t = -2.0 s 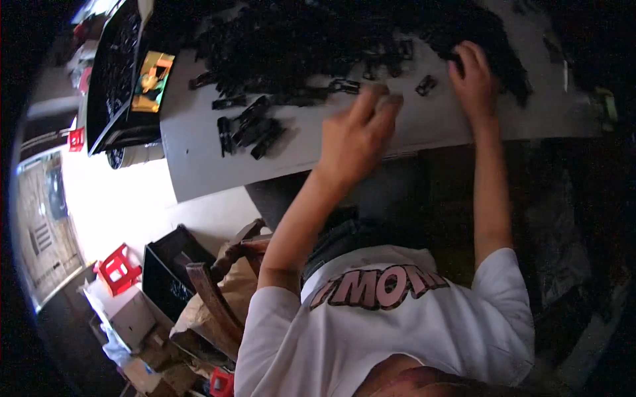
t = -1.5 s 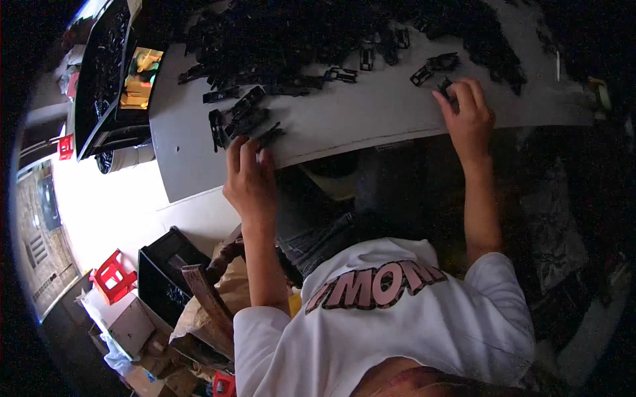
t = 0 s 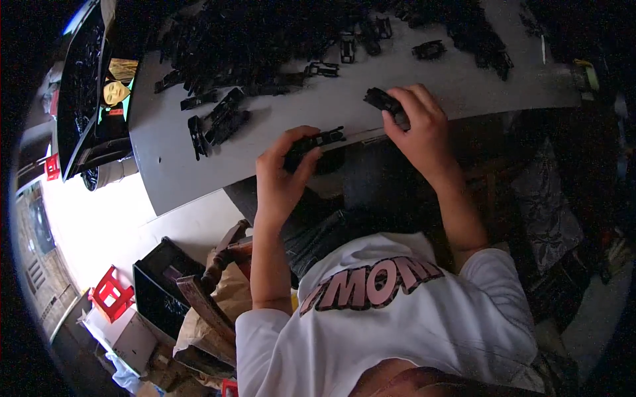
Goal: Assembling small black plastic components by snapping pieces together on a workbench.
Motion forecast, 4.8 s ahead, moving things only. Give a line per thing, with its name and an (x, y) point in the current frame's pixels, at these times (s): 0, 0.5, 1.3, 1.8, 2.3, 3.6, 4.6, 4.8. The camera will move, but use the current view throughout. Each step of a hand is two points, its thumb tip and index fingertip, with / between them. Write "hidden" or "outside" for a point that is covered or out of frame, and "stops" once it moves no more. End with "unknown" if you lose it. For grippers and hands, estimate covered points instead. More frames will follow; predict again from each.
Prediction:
long black plastic piece: (314, 143) (317, 145) (320, 153) (326, 156) (332, 159) hidden hidden hidden
black slotted plastic clip: (378, 98) (344, 136) (336, 147) hidden hidden hidden hidden hidden
black slotted plastic clip: (322, 69) (322, 69) (322, 69) (322, 69) (322, 69) (349, 94) (354, 100) (354, 100)
black plastic ring: (399, 114) (366, 143) hidden hidden hidden hidden hidden hidden
left hand: (315, 151)/(313, 132) (326, 151)/(322, 128) (315, 148)/(318, 135) (337, 159)/(328, 135) (335, 161)/(338, 148) (253, 145)/(245, 129) (300, 134)/(305, 115) (302, 133)/(307, 115)
right hand: (388, 110)/(392, 91) (358, 145)/(349, 124) (355, 161)/(343, 136) (362, 157)/(346, 140) (365, 165)/(350, 147) (347, 95)/(341, 80) (419, 69)/(426, 51) (411, 81)/(416, 61)

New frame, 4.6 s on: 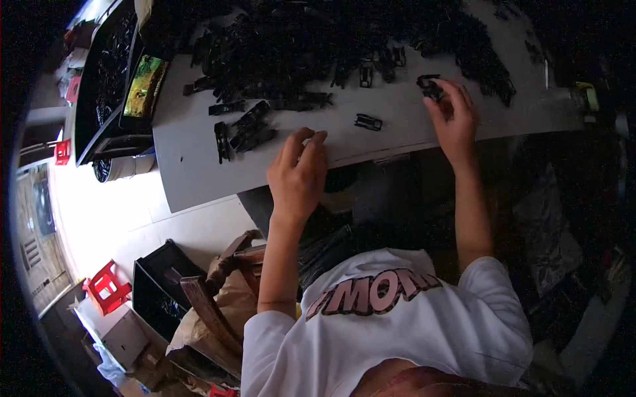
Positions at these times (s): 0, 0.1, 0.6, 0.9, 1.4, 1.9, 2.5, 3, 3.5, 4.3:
long black plastic piece: (256, 140) (256, 140) (255, 138) (277, 143) (308, 147) (324, 153) (297, 162) hidden hidden hidden
long black plastic piece: hidden hidden hidden (246, 134) (246, 134) (246, 134) (246, 134) (246, 134) (277, 139) (315, 145)
black slotted plastic clip: (366, 75) (366, 75) (366, 75) (366, 75) (366, 75) (366, 75) (366, 75) (389, 107) (388, 115) (379, 115)
black slotted plastic clip: (368, 122) (368, 122) (362, 120) (370, 117) (330, 143) (345, 153) hidden hidden hidden hidden
black plastic ring: (428, 80) (428, 80) (428, 80) (428, 80) (428, 80) (428, 80) (428, 80) (428, 80) (433, 84) (397, 115)
black plastic ring: (433, 91) (427, 101) (375, 126) (379, 123) (351, 147) hidden hidden hidden hidden hidden
left hand: (318, 150)/(324, 133) (320, 148)/(326, 132) (265, 147)/(256, 130) (291, 142)/(279, 119) (319, 139)/(316, 129) (333, 158)/(326, 138) (311, 154)/(310, 148) (249, 150)/(243, 133) (265, 150)/(263, 130) (311, 157)/(308, 137)
right hand: (427, 96)/(435, 79) (420, 107)/(426, 89) (368, 129)/(368, 110) (375, 124)/(373, 103) (348, 151)/(338, 128) (351, 162)/(348, 137) (401, 85)/(405, 70) (390, 103)/(387, 97) (440, 82)/(440, 69) (396, 120)/(391, 101)

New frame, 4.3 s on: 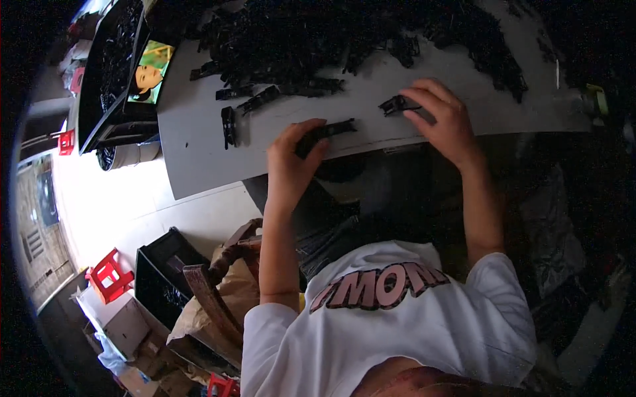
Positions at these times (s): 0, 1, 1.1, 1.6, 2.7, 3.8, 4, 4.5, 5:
long black plastic piece: (326, 132) (328, 138) (333, 142) (285, 131) hidden hidden hidden hidden hidden
long black plastic piece: hidden hidden hidden hidden (313, 113) (336, 132) stops
black slotted plastic clip: (392, 105) (351, 137) (356, 141) hidden hidden hidden hidden hidden hidden
black plastic ring: (412, 104) (360, 142) hidden hidden hidden hidden hidden hidden hidden
black plastic ring: hidden hidden hidden hidden (452, 47) (402, 112) (406, 107) (401, 105) (393, 107)
left hand: (321, 144)/(319, 124) (336, 138)/(332, 118) (338, 142)/(334, 121) (294, 113)/(287, 103) (306, 120)/(306, 102) (332, 140)/(331, 122) (335, 140)/(333, 122) stops
right hand: (409, 110)/(405, 91) (352, 146)/(351, 127) (357, 154)/(362, 137) (373, 63)/(367, 50) (453, 51)/(456, 37) (393, 111)/(403, 95) (396, 108)/(407, 91) (392, 104)/(400, 85) (391, 107)/(395, 92)

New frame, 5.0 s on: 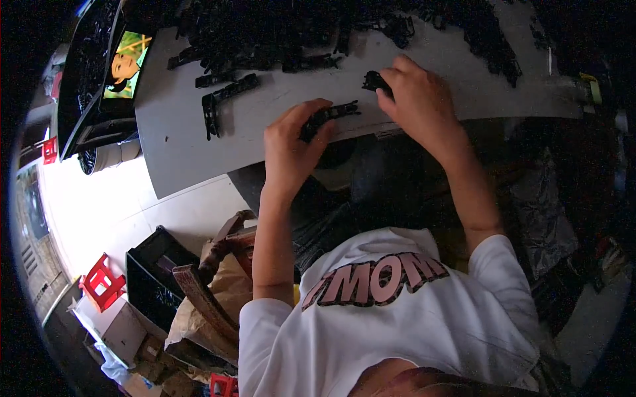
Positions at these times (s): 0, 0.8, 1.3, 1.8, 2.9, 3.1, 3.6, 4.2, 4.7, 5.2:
long black plastic piece: (329, 115) (330, 114) (319, 118) (327, 157) hidden hidden hidden hidden hidden hidden
long black plastic piece: hidden hidden hidden hidden (309, 92) (331, 110) (333, 117) (332, 133) (328, 128) (339, 126)
black slotted plastic clip: (373, 81) (366, 92) (337, 117) hidden hidden hidden hidden hidden hidden hidden
black slotted plastic clip: hidden hidden hidden hidden (377, 94) (377, 94) (377, 94) (388, 102) (377, 105) hidden
black plastic ring: hidden hidden hidden hidden (442, 26) (448, 48) (431, 77) (413, 103) (391, 112) hidden
left hand: (329, 124)/(326, 104) (329, 123)/(325, 102) (331, 122)/(326, 96) (331, 158)/(334, 140) (303, 106)/(300, 88) (322, 121)/(325, 101) (330, 129)/(332, 108) (328, 143)/(331, 123) (332, 136)/(327, 119) (346, 124)/(342, 99)
right hand: (382, 89)/(386, 73) (371, 99)/(374, 81) (347, 127)/(342, 108) (407, 47)/(406, 41) (436, 26)/(442, 21) (443, 40)/(442, 35) (425, 74)/(433, 59) (407, 114)/(405, 91) (385, 116)/(374, 97) (358, 136)/(351, 113)

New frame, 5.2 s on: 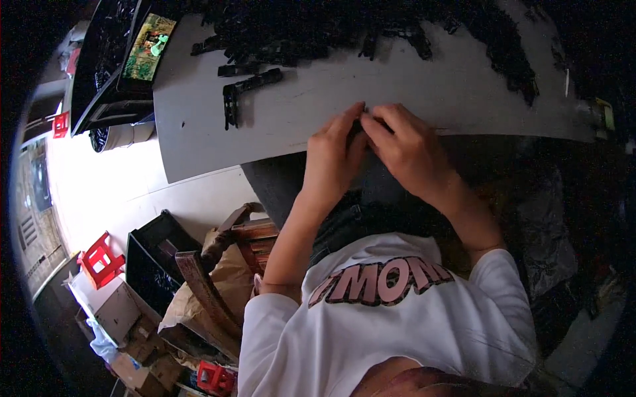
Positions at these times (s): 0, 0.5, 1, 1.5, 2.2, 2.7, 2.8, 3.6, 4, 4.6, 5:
long black plastic piece: (356, 129) (340, 138) hidden hidden hidden hidden hidden hidden hidden hidden hidden
long black plastic piece: (231, 106) (231, 106) (231, 106) (209, 122) (326, 109) (332, 108) (329, 108) (326, 108) (322, 109) (322, 115) (335, 112)
black slotted plastic clip: hidden hidden (403, 71) (404, 96) stops
black slotted plastic clip: hidden hidden hidden hidden (449, 72) (436, 72) (439, 72) stops
black plastic ring: hidden hidden hidden hidden hidden hidden hidden hidden (500, 54) (479, 90) (459, 79)
left hand: (362, 128)/(360, 103) (342, 130)/(343, 123) (251, 134)/(250, 121) (214, 126)/(194, 99) (328, 103)/(325, 84) (333, 101)/(330, 82) (331, 101)/(328, 82) (325, 103)/(319, 82) (324, 105)/(320, 86) (316, 104)/(306, 87) (328, 113)/(327, 90)
right hand: (373, 141)/(368, 118) (397, 72)/(398, 63) (407, 78)/(402, 73) (407, 73)/(426, 90) (449, 70)/(449, 62) (443, 64)/(448, 52) (468, 61)/(476, 51) (504, 64)/(519, 60) (486, 44)/(504, 38) (473, 94)/(482, 71) (456, 81)/(456, 60)

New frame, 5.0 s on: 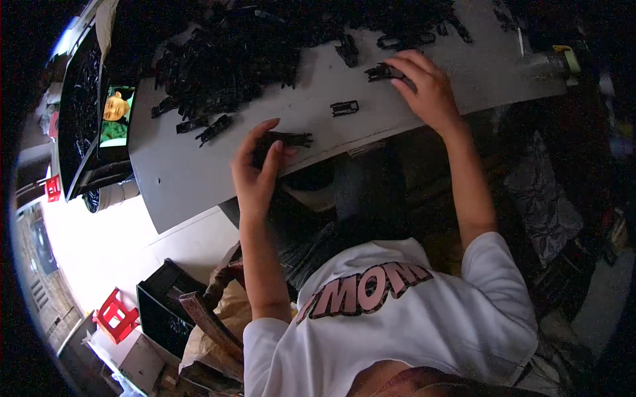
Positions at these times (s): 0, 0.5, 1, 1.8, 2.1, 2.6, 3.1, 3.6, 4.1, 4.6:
long black plastic piece: (283, 141) (307, 147) (309, 154) hidden hidden hidden hidden hidden hidden hidden
long black plastic piece: (215, 130) (215, 130) (215, 130) (215, 130) (221, 137) (272, 150) (289, 151) (298, 145) (301, 148) (305, 176)
black slotted plastic clip: (344, 108) (344, 108) (344, 108) (344, 108) (344, 108) (341, 108) (329, 122) (308, 142) (317, 144) (331, 169)
black slotted plastic clip: (379, 73) (347, 106) hidden hidden hidden hidden hidden hidden hidden hidden
black plastic ring: (399, 74) (365, 103) hidden hidden hidden hidden hidden hidden hidden hidden
black plastic ring: (412, 59) (412, 59) (412, 59) (414, 59) (406, 76) (367, 103) (346, 125) hidden hidden hidden
left hand: (279, 143)/(274, 122) (309, 154)/(306, 136) (318, 153)/(311, 135) (205, 144)/(197, 140) (215, 150)/(213, 132) (274, 143)/(267, 123) (288, 144)/(291, 128) (296, 137)/(294, 126) (311, 146)/(302, 132) (310, 179)/(302, 161)
right hand: (398, 77)/(392, 57) (366, 106)/(355, 87) (339, 147)/(323, 130) (419, 53)/(420, 47) (406, 81)/(401, 69) (365, 110)/(365, 90) (342, 129)/(336, 109) (325, 151)/(317, 130) (330, 151)/(322, 129) (330, 183)/(334, 161)

